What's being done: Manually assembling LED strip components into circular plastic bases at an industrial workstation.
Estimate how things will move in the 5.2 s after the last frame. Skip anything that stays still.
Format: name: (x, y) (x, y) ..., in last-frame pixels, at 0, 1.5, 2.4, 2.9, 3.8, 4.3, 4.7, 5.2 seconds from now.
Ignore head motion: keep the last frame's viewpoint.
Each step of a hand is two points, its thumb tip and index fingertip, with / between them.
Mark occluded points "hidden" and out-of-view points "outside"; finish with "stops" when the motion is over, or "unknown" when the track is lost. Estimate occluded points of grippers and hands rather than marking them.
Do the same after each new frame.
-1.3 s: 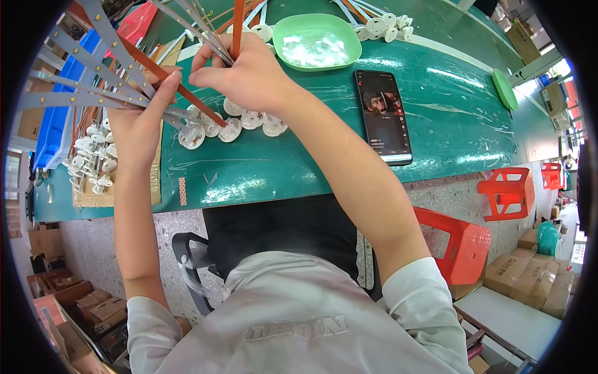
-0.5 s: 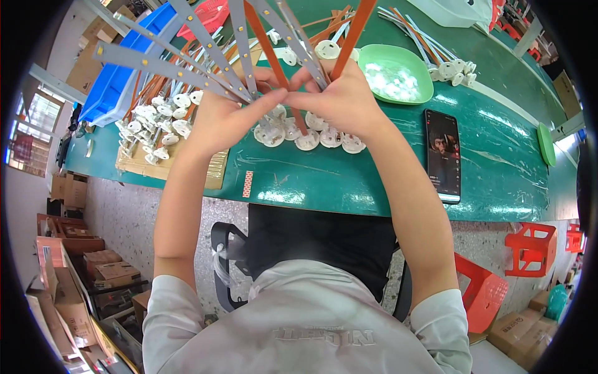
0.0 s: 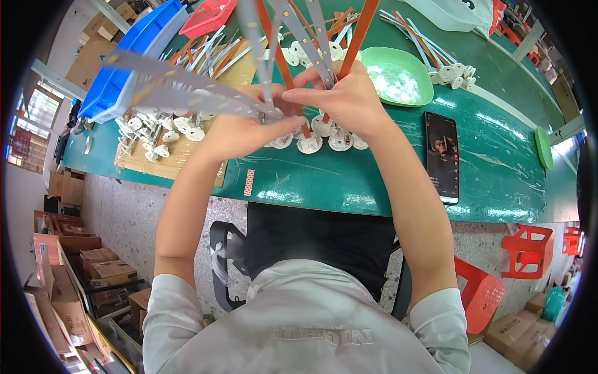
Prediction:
bundle of LED strips with white round bases: (304, 89) (338, 81) (474, 71) (524, 111) (503, 118) (506, 123) (508, 127) (509, 128)
left hand: (297, 117)/(296, 109) (273, 138)/(266, 133) (279, 147)/(273, 143) (291, 167)/(287, 157) (290, 162)/(287, 152) stops
right hand: (290, 97)/(301, 89) (294, 73)/(310, 73) (446, 22)/(436, 33) (505, 92)/(519, 110) (486, 102)/(503, 116) (496, 116)/(512, 122) (501, 141)/(504, 122) (504, 136)/(510, 120)

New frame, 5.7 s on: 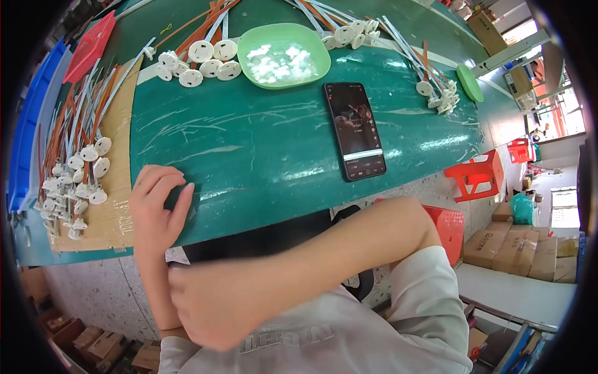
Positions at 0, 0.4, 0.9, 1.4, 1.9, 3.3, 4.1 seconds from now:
left hand: (186, 187)/(180, 182) (175, 186)/(171, 187) (173, 187)/(168, 186) (173, 191)/(169, 190) (168, 194)/(164, 194) (171, 191)/(167, 191) (82, 121)/(66, 134)
right hand: (215, 317)/(210, 306) (212, 311)/(211, 309) (211, 289)/(210, 282) (213, 295)/(211, 288) (206, 285)/(203, 282) (227, 272)/(228, 268) (224, 259)/(223, 255)

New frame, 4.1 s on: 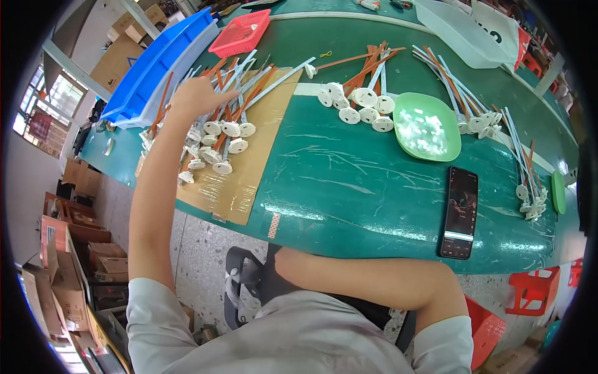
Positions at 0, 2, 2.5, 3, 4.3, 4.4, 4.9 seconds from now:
bundle of LED strips with white round bases: (213, 103) (197, 51) (235, 23) (218, 24) (316, 19) (285, 44) (321, 101)
left hand: (231, 91)/(207, 92) (230, 16)/(225, 10) outside outside outside/(332, 7) (312, 28)/(311, 45) (344, 95)/(353, 71)

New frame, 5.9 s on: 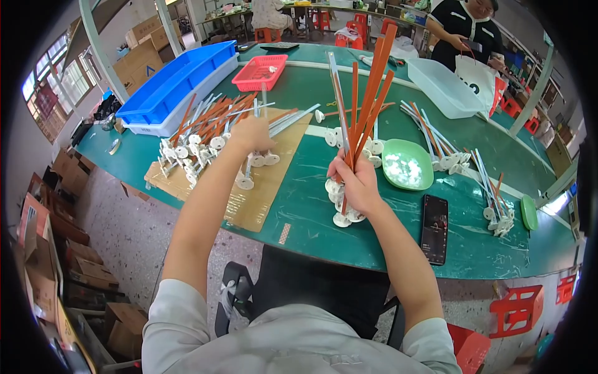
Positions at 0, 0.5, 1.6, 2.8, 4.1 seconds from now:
bundle of LED strips with white round bases: (351, 154) (346, 156) (334, 166) (325, 164) (330, 162)
left hand: (268, 148)/(259, 141) (256, 126)/(255, 121) (237, 70)/(234, 67) (299, 131)/(314, 129) (362, 143)/(361, 134)
right hand: (335, 161)/(336, 162) (332, 161)/(332, 162) (325, 160)/(327, 157) (320, 166)/(327, 158) (310, 189)/(321, 160)

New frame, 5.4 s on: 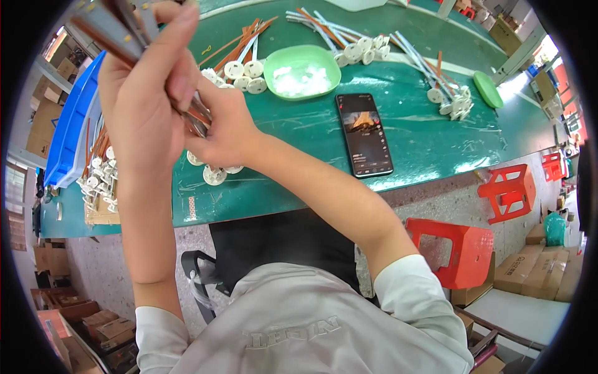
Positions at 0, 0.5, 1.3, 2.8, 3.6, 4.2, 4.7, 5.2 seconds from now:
bundle of LED strips with white round bases: (182, 98) (323, 42) (430, 58) (428, 91) (432, 96) (429, 101) (423, 103) (423, 103)
left hand: (175, 20)/(187, 14) (138, 143)/(93, 114) (188, 180)/(174, 158) (191, 177)/(183, 166) (193, 180)/(186, 170) stops
right hand: (180, 133)/(181, 95) (303, 52)/(312, 42) (421, 49)/(422, 48) (412, 95)/(429, 100) (424, 104)/(433, 105) (408, 105)/(432, 93) (307, 155)/(318, 139) (272, 183)/(275, 173)

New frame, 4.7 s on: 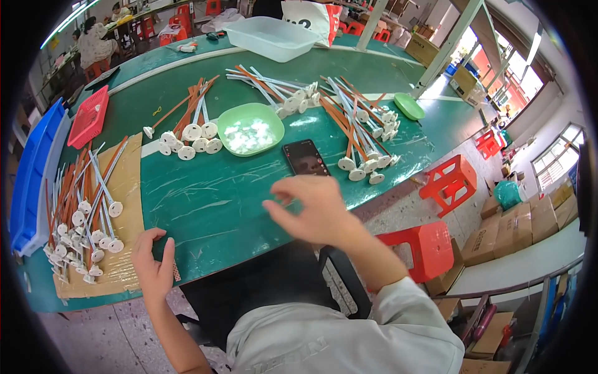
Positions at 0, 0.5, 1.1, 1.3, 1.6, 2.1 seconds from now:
right hand: (273, 201)/(279, 186) (243, 233)/(244, 223) stops

